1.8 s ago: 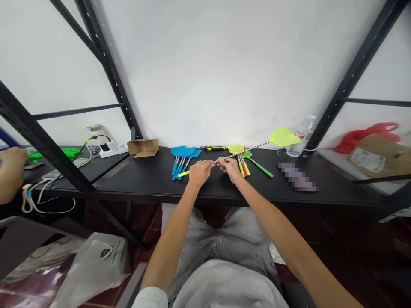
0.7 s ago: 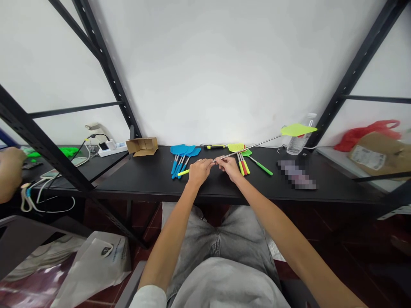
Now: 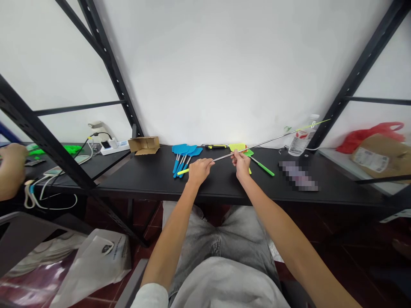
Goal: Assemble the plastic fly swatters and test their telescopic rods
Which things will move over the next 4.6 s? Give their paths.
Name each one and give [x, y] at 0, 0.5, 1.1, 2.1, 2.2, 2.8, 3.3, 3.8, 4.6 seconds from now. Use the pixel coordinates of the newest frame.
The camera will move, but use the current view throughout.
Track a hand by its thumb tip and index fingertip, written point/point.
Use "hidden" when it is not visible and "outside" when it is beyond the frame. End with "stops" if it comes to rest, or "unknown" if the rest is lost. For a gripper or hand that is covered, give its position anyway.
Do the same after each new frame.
yellow telescopic fly swatter: [310, 126] [313, 130] [312, 131] [285, 131] [286, 134] [277, 136] [274, 140] [259, 142] [246, 147]
right hand: [235, 148]/[231, 154] [248, 146]/[240, 151] [247, 147]/[240, 153] [229, 151]/[224, 152] [232, 150]/[227, 153] [221, 156]/[218, 160] [242, 148]/[235, 151] [224, 155]/[220, 158] [225, 154]/[223, 157]

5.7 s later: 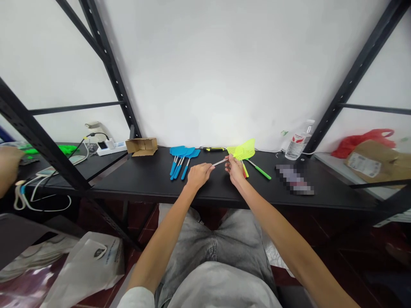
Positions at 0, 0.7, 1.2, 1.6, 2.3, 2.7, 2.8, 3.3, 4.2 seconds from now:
yellow telescopic fly swatter: [245, 150] [239, 138] [243, 141] [237, 137] [229, 152] [227, 151] [228, 151] [233, 149] [233, 149]
blue telescopic fly swatter: [193, 153] [193, 153] [193, 153] [193, 153] [193, 153] [193, 153] [193, 153] [193, 153] [233, 147]
left hand: [213, 167]/[212, 167] [215, 164]/[216, 168] [218, 168]/[218, 172] [220, 168]/[219, 172] [220, 170]/[219, 173] [219, 170]/[219, 174] [219, 170]/[219, 174] [208, 168]/[208, 168] [211, 166]/[208, 164]
right hand: [229, 153]/[226, 158] [219, 158]/[214, 160] [224, 156]/[221, 160] [220, 158]/[219, 159] [238, 162]/[239, 162] [237, 166]/[237, 164] [236, 166]/[238, 163] [232, 164]/[240, 156] [210, 159]/[209, 163]

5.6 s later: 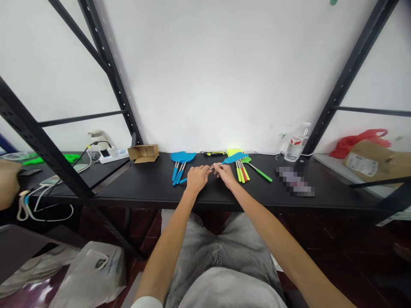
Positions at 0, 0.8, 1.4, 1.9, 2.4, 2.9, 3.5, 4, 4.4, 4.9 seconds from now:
blue telescopic fly swatter: [236, 157] [251, 151] [249, 153] [253, 154] [252, 150] [258, 153] [263, 149] [270, 150] [274, 151] [281, 144]
left hand: [210, 170]/[209, 171] [208, 170]/[208, 168] [208, 169]/[209, 168] [206, 168]/[207, 167] [211, 170]/[210, 169] [206, 168]/[206, 168] [205, 168]/[206, 168] [201, 166]/[203, 167] [199, 166]/[201, 167] [208, 169]/[209, 167]
right hand: [213, 164]/[211, 169] [217, 162]/[215, 165] [216, 162]/[214, 166] [222, 158]/[219, 164] [214, 164]/[212, 169] [222, 158]/[219, 164] [219, 160]/[215, 164] [233, 155]/[229, 158] [240, 153]/[234, 158] [213, 163]/[211, 167]

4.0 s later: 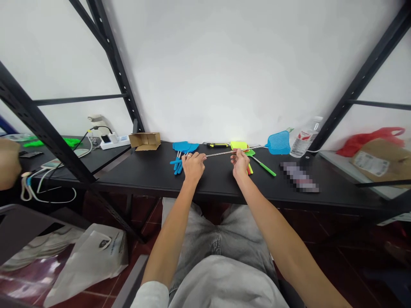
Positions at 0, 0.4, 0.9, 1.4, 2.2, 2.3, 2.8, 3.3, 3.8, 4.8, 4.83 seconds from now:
blue telescopic fly swatter: [279, 143] [282, 145] [291, 137] [303, 141] [298, 150] [301, 149] [297, 147] [285, 138] [279, 133] [272, 132] [271, 132]
left hand: [204, 157]/[206, 158] [202, 157]/[204, 157] [211, 160]/[212, 158] [206, 158]/[207, 158] [197, 156]/[200, 156] [199, 157]/[201, 157] [206, 159]/[207, 157] [211, 161]/[211, 160] stops
right hand: [238, 146]/[233, 150] [246, 145]/[239, 150] [217, 154]/[215, 158] [231, 148]/[227, 153] [244, 147]/[237, 151] [246, 147]/[238, 152] [248, 147]/[242, 153] [236, 146]/[230, 154] [222, 152]/[218, 157] [225, 151]/[221, 152] [226, 150]/[222, 151]

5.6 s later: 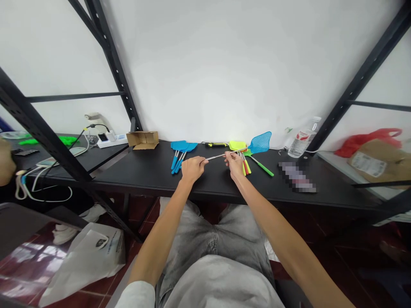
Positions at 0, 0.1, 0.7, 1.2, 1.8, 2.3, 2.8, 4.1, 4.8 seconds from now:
blue telescopic fly swatter: [260, 143] [259, 143] [255, 139] [254, 139] [241, 146] [232, 145] [234, 143] [232, 148] [236, 146]
left hand: [207, 161]/[206, 161] [207, 161]/[206, 161] [209, 160]/[207, 161] [209, 161]/[208, 163] [209, 162]/[209, 165] [209, 161]/[209, 164] [205, 157]/[211, 158] [191, 159]/[199, 162] [183, 161]/[183, 161]
right hand: [225, 151]/[225, 154] [222, 153]/[222, 155] [220, 153]/[217, 152] [237, 148]/[236, 149] [231, 147]/[227, 149] [220, 150]/[217, 154] [211, 154]/[207, 155] [235, 155]/[241, 155] [221, 157]/[219, 154]

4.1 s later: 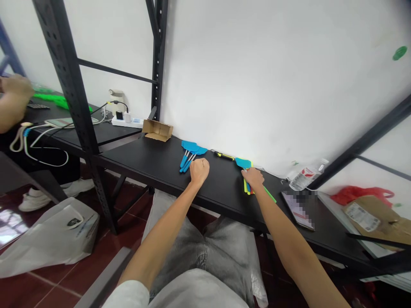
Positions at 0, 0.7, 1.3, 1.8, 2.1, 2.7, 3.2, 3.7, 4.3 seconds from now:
blue telescopic fly swatter: [200, 151] [200, 151] [228, 151] [244, 155] [245, 160] [258, 167] [256, 166] [265, 167] [278, 161]
left hand: [204, 162]/[209, 167] [194, 162]/[193, 161] [211, 164]/[208, 163] [221, 170]/[222, 166] [223, 172]/[221, 170] [216, 166]/[215, 166] [222, 170]/[219, 170] stops
right hand: [243, 171]/[248, 172] [232, 169]/[230, 165] [231, 165]/[226, 167] [239, 162]/[231, 164] [236, 163]/[230, 165] [248, 162]/[242, 164] [236, 164]/[229, 167] [235, 165]/[230, 166] [247, 161]/[239, 165]

